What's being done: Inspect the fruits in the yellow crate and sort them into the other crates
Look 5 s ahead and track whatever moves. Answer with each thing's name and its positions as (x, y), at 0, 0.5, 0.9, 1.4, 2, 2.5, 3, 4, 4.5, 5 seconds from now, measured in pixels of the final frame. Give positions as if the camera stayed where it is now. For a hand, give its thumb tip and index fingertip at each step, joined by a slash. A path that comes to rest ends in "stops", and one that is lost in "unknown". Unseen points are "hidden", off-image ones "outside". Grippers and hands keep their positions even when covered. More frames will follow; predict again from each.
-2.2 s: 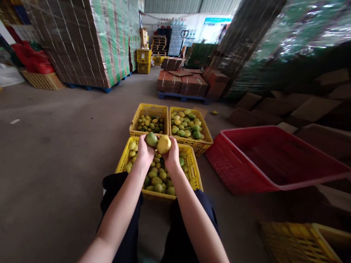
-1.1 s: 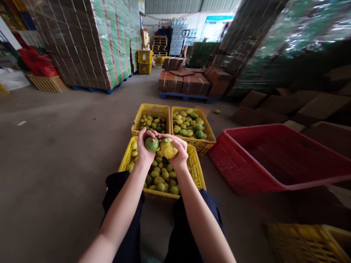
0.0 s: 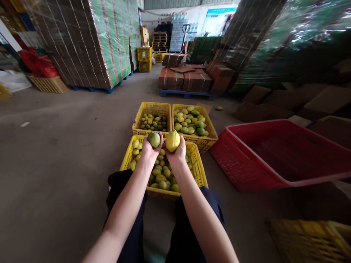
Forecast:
yellow lemon: (173, 141) (170, 142) (169, 145) (168, 143) (170, 144) (168, 145) (166, 147) (166, 145) (167, 145) (172, 145)
left hand: (150, 134)/(152, 130) (149, 131)/(152, 130) (149, 133)/(152, 129) (147, 128)/(158, 127) (147, 128)/(153, 125) (148, 128)/(160, 135) (149, 131)/(160, 137) (140, 126)/(151, 134) (144, 129)/(147, 132) unknown
right hand: (180, 135)/(175, 135) (173, 139)/(168, 136) (173, 140)/(168, 139) (171, 134)/(168, 135) (176, 134)/(169, 137) (173, 133)/(165, 136) (171, 135)/(162, 139) (159, 137)/(159, 143) (168, 132)/(166, 137) (174, 132)/(170, 136)

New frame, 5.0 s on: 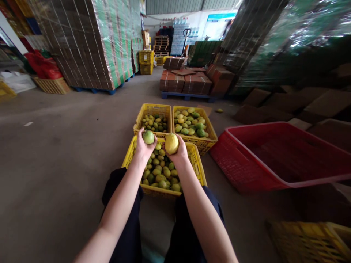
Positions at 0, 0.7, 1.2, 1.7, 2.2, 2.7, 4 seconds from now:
small green lemon: (148, 139) (148, 140) (147, 135) (146, 135) (147, 135) (151, 133) (151, 130)
right hand: (174, 132)/(170, 135) (169, 137)/(165, 138) (167, 138)/(163, 139) (168, 138)/(164, 138) (169, 138)/(164, 138) (170, 138)/(165, 138) (172, 132)/(165, 132)

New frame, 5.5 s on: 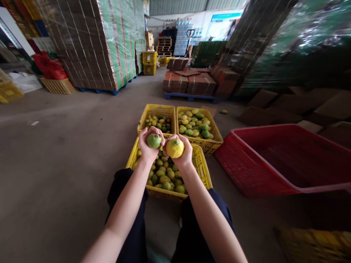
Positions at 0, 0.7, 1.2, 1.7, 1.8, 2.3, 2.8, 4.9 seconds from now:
small green lemon: (154, 141) (153, 137) (160, 153) (168, 166) (162, 123) hidden hidden hidden
yellow lemon: (175, 148) (173, 142) (187, 152) (206, 160) (211, 165) (192, 200) (196, 143) hidden
left hand: (146, 124)/(155, 134) (150, 127)/(154, 129) (159, 145)/(165, 150) (171, 157)/(172, 161) (146, 131)/(151, 131) (136, 157)/(138, 156) (117, 154)/(119, 152) (177, 144)/(178, 149)
right hand: (177, 134)/(173, 140) (177, 132)/(172, 135) (190, 150)/(185, 143) (207, 156)/(203, 153) (211, 161)/(207, 157) (191, 189)/(186, 193) (201, 141)/(201, 141) (205, 155)/(200, 157)

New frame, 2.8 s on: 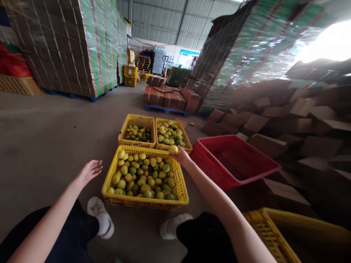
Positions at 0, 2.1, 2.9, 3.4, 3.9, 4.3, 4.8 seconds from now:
large light green lemon: hidden (156, 157) (193, 162) (203, 161) (185, 150) (163, 146) (173, 150)
large yellow-green lemon: hidden hidden hidden hidden (147, 169) (149, 138) (158, 146)
left hand: (98, 164)/(100, 162) (158, 152)/(158, 157) unknown
right hand: (177, 149)/(177, 149) (180, 160)/(176, 163) (194, 153)/(192, 155) (204, 154)/(201, 155) (191, 146)/(185, 144) (168, 136)/(165, 137) (178, 140)/(173, 143)

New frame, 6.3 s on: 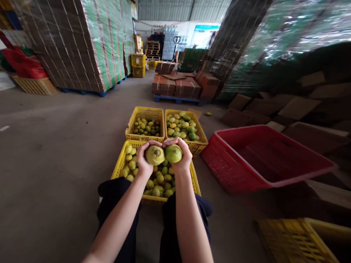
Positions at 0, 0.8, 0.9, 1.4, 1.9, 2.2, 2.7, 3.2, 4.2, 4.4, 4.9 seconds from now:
large light green lemon: (173, 153) (172, 146) (171, 144) (162, 145) (153, 145) (148, 149) (148, 154) (143, 150) (146, 155) (145, 157) (145, 174)
large yellow-green lemon: (155, 155) (149, 151) (150, 152) (147, 151) (143, 160) (164, 153) (165, 153) (157, 148) (172, 155) (174, 159) (180, 175)
left hand: (146, 143)/(158, 146) (144, 143)/(146, 139) (145, 143)/(147, 139) (144, 141)/(148, 135) (142, 138)/(150, 137) (139, 141)/(146, 139) (139, 142)/(151, 144) (138, 140)/(142, 136) (145, 139)/(146, 144) (144, 138)/(145, 149) (154, 150)/(145, 169)
right hand: (179, 138)/(170, 147) (182, 135)/(174, 138) (181, 136)/(173, 137) (152, 144)/(146, 139) (146, 150)/(141, 151) (173, 141)/(162, 146) (174, 144)/(163, 145) (158, 139)/(155, 141) (181, 135)/(172, 145) (179, 138)/(173, 151) (184, 162)/(174, 168)

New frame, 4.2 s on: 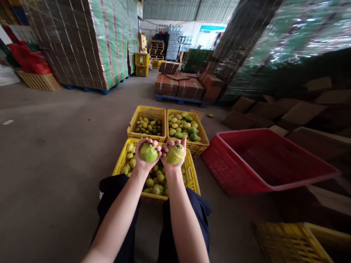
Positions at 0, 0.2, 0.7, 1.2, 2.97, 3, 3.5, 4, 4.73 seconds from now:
large light green lemon: (149, 153) (148, 155) (147, 171) (149, 157) (155, 142) (155, 142) (150, 148) (147, 152) (145, 142)
large yellow-green lemon: (175, 154) (177, 158) (182, 174) (177, 157) (168, 148) (168, 147) (175, 148) (171, 157) (166, 149)
left hand: (148, 137)/(150, 143) (148, 136)/(148, 147) (157, 149)/(148, 167) (149, 139)/(150, 148) (149, 136)/(151, 134) (149, 136)/(151, 134) (147, 136)/(151, 137) (145, 136)/(147, 142) (139, 138)/(143, 134)
right hand: (184, 135)/(175, 144) (183, 137)/(175, 150) (187, 161)/(176, 167) (178, 140)/(171, 146) unknown

